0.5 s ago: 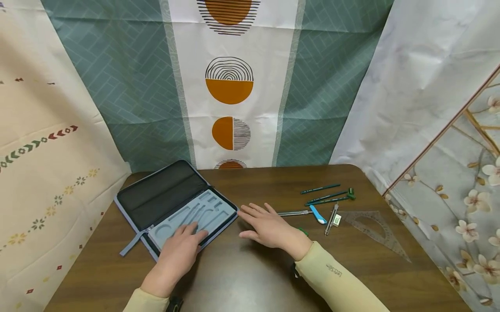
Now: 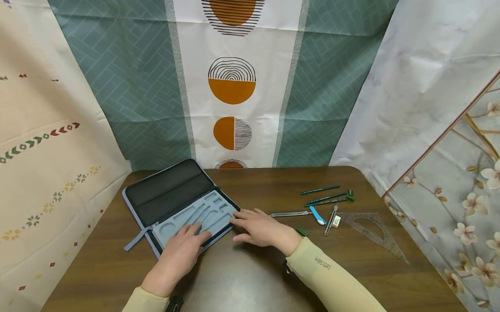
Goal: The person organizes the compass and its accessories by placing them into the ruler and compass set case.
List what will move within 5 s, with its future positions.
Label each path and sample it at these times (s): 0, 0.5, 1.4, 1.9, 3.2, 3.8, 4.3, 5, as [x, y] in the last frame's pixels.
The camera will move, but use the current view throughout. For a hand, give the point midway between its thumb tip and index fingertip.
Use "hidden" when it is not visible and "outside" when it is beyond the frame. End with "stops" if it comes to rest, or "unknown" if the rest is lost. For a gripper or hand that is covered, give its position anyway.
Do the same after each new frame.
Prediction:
blue zippered compass set case: [182, 207] [186, 206] [194, 205] [211, 205] [247, 202] [247, 202] [243, 201] [240, 201]
left hand: [203, 243] [205, 244] [208, 245] [213, 247] [244, 241] [216, 224] [206, 229] [202, 232]
right hand: [229, 230] [233, 235] [235, 232] [248, 237] [279, 237] [276, 228] [270, 228] [266, 229]

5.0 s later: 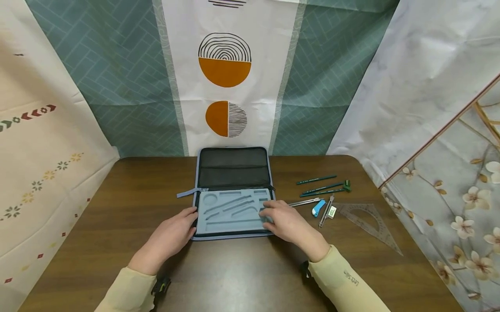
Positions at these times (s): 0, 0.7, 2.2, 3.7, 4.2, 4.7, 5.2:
small round protractor: hidden hidden [295, 219] [267, 209] [251, 207] [237, 204] [224, 200]
right hand: [260, 222] [273, 213] [288, 220] [260, 211] [244, 209] [230, 206] [217, 201]

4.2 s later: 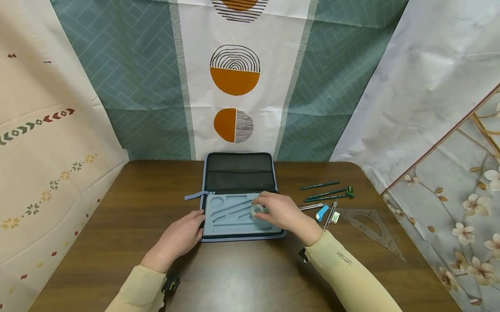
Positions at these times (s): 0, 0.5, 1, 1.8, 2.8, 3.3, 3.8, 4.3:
small round protractor: [258, 210] [243, 207] [231, 202] [216, 202] stops
right hand: [251, 212] [237, 209] [225, 204] [210, 204] stops

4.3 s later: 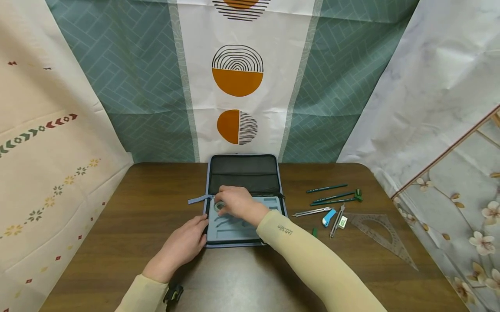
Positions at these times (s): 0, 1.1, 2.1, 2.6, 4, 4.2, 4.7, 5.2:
right hand: [214, 211] [215, 209] [248, 202] [284, 201] [326, 219] [324, 219] [320, 218] [316, 215]

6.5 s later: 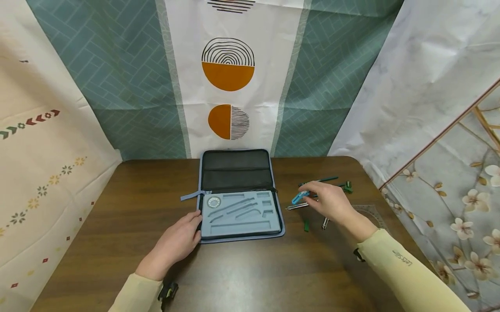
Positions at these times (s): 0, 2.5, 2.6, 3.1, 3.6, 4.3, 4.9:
small blue cutter: [301, 197] [247, 213] stops
right hand: [299, 196] [248, 211] stops

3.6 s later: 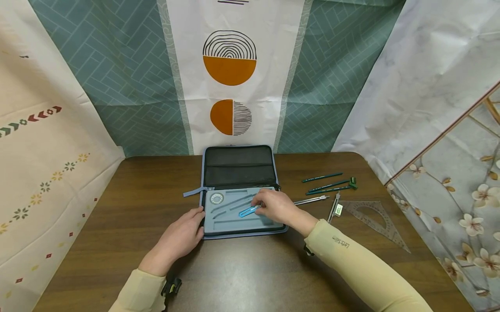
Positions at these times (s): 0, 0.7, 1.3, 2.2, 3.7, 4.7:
right hand: [251, 211] [251, 210] [251, 211] [254, 212] [316, 202] [318, 202]

